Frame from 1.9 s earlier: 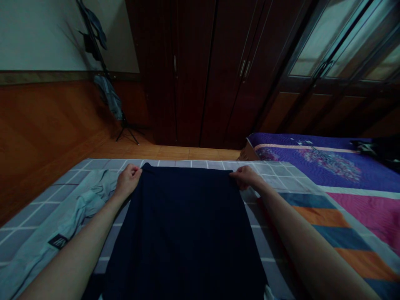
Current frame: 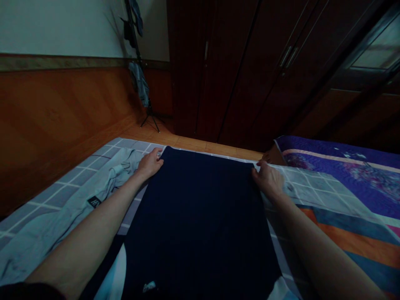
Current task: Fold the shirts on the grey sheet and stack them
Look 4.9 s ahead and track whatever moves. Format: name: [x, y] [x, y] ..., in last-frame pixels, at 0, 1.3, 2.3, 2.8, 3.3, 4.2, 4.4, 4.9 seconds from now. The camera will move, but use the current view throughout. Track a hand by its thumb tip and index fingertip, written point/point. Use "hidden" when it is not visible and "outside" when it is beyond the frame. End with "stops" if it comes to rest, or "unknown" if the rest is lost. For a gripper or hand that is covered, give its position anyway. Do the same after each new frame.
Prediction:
navy blue polo shirt: [201, 229] [183, 253] [185, 280] [190, 277] [176, 287] [188, 269] [190, 267] [194, 264]
left hand: [163, 160]/[163, 151] [100, 235]/[93, 235] [85, 271]/[103, 243] [80, 270]/[109, 230] [68, 279]/[103, 235] outside/[101, 299] outside [114, 264]/[132, 253]
right hand: [252, 169]/[256, 166] outside/[142, 267] outside outside unknown

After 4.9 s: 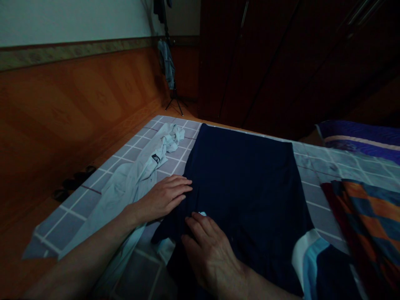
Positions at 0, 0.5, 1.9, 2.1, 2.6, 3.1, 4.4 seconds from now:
navy blue polo shirt: [242, 204] [242, 204] [224, 199] [227, 201] [228, 198] [226, 194] [231, 197]
left hand: [184, 195]/[193, 192] [193, 211]/[204, 189] outside outside [274, 295]/outside [273, 286]/[306, 295] [265, 293]/[271, 294]
right hand: [192, 249]/[183, 244] [185, 255]/[186, 256] outside outside outside/[311, 288] outside [314, 282]/[295, 251]

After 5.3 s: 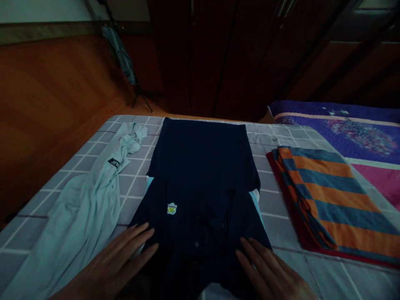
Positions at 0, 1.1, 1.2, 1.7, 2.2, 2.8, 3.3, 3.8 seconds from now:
navy blue polo shirt: [202, 187] [201, 199] [200, 200] [200, 204] stops
left hand: [134, 275]/[158, 251] outside outside outside [173, 282]/[184, 252] [165, 292]/[191, 285] [173, 293]/[186, 296] outside/[175, 279]

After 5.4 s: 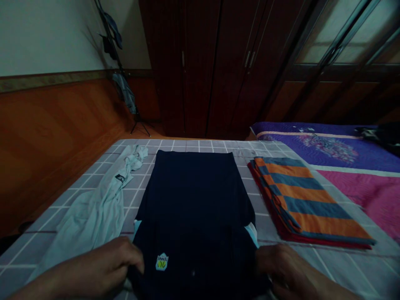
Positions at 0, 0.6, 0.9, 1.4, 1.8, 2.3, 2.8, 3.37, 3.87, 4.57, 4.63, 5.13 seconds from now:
navy blue polo shirt: [195, 225] [195, 184] [195, 180] [196, 177] [196, 176] [195, 179] [196, 181] [193, 177] stops
left hand: [129, 259]/[142, 266] [168, 156]/[171, 156] [170, 160]/[170, 160] [183, 171]/[184, 176] [184, 168]/[189, 155] [176, 161]/[175, 153] [190, 203]/[191, 194] [147, 184]/[146, 185] [150, 192]/[146, 195] [151, 193]/[147, 195] [151, 193]/[146, 196] [148, 193]/[146, 192]
right hand: [276, 268]/[257, 283] [225, 161]/[223, 162] [220, 157]/[226, 162] [221, 155]/[222, 158] [216, 158]/[213, 153] [222, 160]/[220, 161] [223, 160]/[221, 159] [241, 180]/[243, 187] unknown

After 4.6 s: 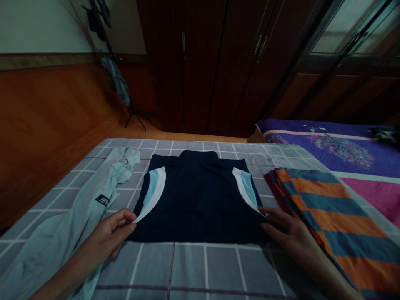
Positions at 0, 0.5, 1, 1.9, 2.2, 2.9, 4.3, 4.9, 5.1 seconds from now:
navy blue polo shirt: [198, 198] [198, 200] [196, 204] [205, 204] [205, 204] [204, 203] [206, 203] [201, 202] [203, 202]
left hand: [140, 223]/[134, 225] [136, 225]/[134, 218] [133, 223]/[132, 220] [209, 173]/[215, 161] [219, 167]/[223, 168] [233, 173]/[231, 160] [193, 190]/[190, 171] [180, 160]/[182, 153] [183, 160]/[185, 151]
right hand: [261, 221]/[256, 210] [269, 225]/[261, 214] [270, 230]/[263, 218] [208, 227]/[209, 197] [209, 228]/[210, 197] [207, 225]/[208, 196] [207, 225]/[209, 196] unknown

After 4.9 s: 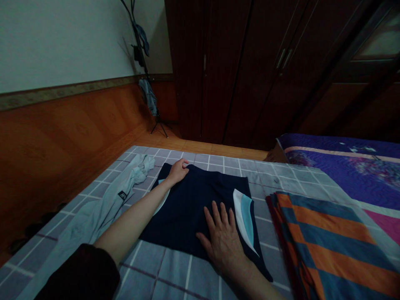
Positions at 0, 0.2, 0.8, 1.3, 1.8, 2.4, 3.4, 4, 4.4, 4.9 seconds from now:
navy blue polo shirt: [200, 212] [201, 213] [201, 211] [194, 208] [197, 211] [197, 211] [168, 196] [165, 196] [165, 206] [167, 209]
left hand: [186, 170]/[188, 164] [188, 171]/[191, 163] [178, 204]/[181, 187] [171, 202]/[173, 184] [192, 255]/[203, 225] [167, 249]/[178, 226] [137, 188]/[145, 189] [143, 193]/[147, 190] [146, 207]/[149, 190] [142, 215]/[150, 189]

